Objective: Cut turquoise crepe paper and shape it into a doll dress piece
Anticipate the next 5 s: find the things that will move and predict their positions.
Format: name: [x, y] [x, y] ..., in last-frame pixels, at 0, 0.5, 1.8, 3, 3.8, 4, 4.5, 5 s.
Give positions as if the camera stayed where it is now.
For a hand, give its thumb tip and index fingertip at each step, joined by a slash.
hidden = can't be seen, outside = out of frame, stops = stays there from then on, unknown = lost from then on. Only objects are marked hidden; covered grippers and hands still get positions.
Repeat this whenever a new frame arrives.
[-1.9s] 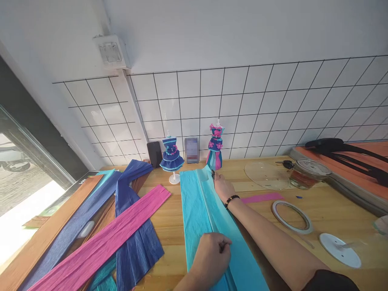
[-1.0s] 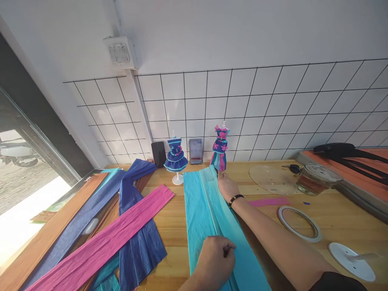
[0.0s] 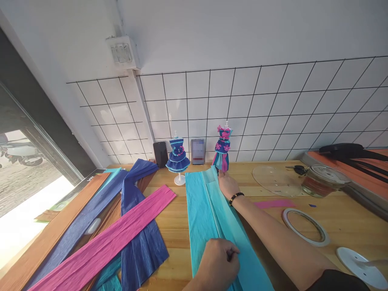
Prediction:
light turquoise crepe paper strip: [224, 215] [225, 215] [224, 211] [244, 245] [253, 271] [239, 260] [239, 245] [250, 248]
black thread snips: [218, 173] hidden [219, 168] hidden outside stops
left hand: [231, 257]/[242, 257] [232, 257]/[243, 258] [230, 256]/[242, 256] [235, 232]/[229, 217] [249, 255]/[251, 251] [236, 246]/[238, 240] [228, 242]/[230, 237] [234, 247]/[237, 242]

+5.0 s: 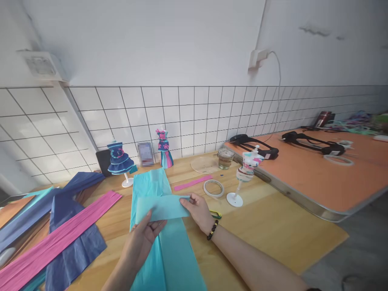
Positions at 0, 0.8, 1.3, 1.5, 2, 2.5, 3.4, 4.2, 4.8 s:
light turquoise crepe paper strip: [164, 208] [237, 174] [242, 163] [243, 163] [246, 162] stops
left hand: [154, 212]/[158, 209] [225, 173]/[225, 172] [236, 160]/[236, 155] [237, 160]/[238, 155] [241, 161]/[241, 157] [249, 167]/[244, 160] [250, 166]/[245, 159] [252, 166]/[250, 161] [243, 163]/[243, 160]
right hand: [180, 199]/[181, 200] [268, 174]/[262, 172] [273, 162]/[268, 160] [272, 162]/[267, 160] [274, 159]/[267, 159] [274, 160]/[268, 161] [273, 160]/[267, 161] [273, 161]/[266, 162] [276, 160]/[268, 163]

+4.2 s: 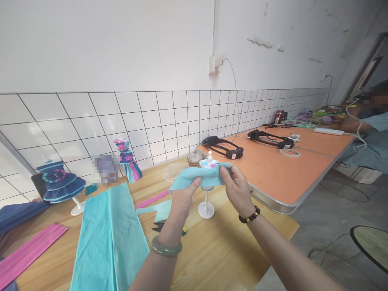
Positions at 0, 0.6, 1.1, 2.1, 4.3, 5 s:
light turquoise crepe paper strip: [198, 176] [198, 176] [197, 174] [196, 175] [81, 201] [81, 199]
small white doll mannequin on stand: [207, 189] [207, 189] [207, 189] [207, 189] [114, 207] [111, 209]
left hand: [202, 177]/[201, 172] [194, 174]/[196, 170] [198, 177]/[181, 161] [201, 179]/[187, 162] [102, 198]/[91, 180] [83, 197]/[90, 188]
right hand: [223, 168]/[219, 169] [225, 167]/[220, 171] [224, 168]/[219, 169] [226, 167]/[220, 170] [117, 190]/[122, 185] [124, 186]/[124, 186]

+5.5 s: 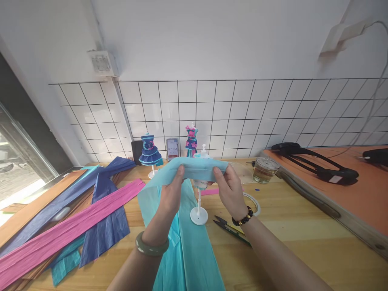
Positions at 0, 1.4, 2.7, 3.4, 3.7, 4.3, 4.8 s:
light turquoise crepe paper strip: [179, 168] [169, 153] [172, 169] stops
left hand: [182, 167]/[185, 161] [167, 158]/[167, 151] [187, 169]/[189, 164] [199, 176]/[196, 164] stops
right hand: [217, 168]/[213, 170] [217, 169]/[212, 167] [203, 179]/[206, 167] [206, 176]/[206, 169] [220, 163]/[222, 157] [211, 172]/[210, 164] [210, 174]/[206, 166]

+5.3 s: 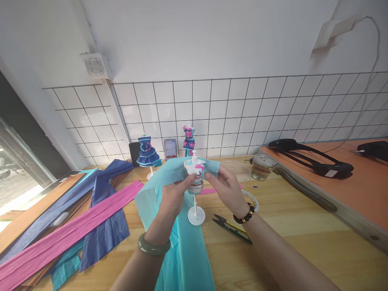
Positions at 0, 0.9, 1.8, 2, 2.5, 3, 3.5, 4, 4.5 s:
left hand: [195, 175]/[192, 165] [196, 174]/[194, 164] [200, 177]/[196, 168] [199, 177]/[198, 168] [197, 175]/[198, 168] [198, 175]/[198, 164] [199, 176]/[199, 165] [182, 170]/[192, 167] [175, 166]/[186, 163]
right hand: [206, 173]/[201, 165] [213, 168]/[210, 169] [217, 163]/[214, 164] [218, 164]/[215, 164] [212, 172]/[214, 171] [209, 174]/[210, 174] [201, 176]/[210, 169] [199, 177]/[205, 162] [197, 179]/[201, 167]

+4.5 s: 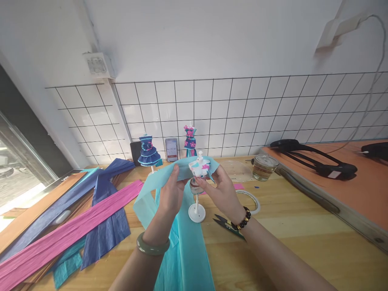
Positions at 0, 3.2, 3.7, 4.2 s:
light turquoise crepe paper strip: [166, 175] [194, 200] stops
small white doll mannequin on stand: [198, 185] hidden hidden [201, 158]
left hand: [177, 165]/[187, 162] [217, 202]/[211, 181] [219, 204]/[212, 181] [219, 200]/[208, 175]

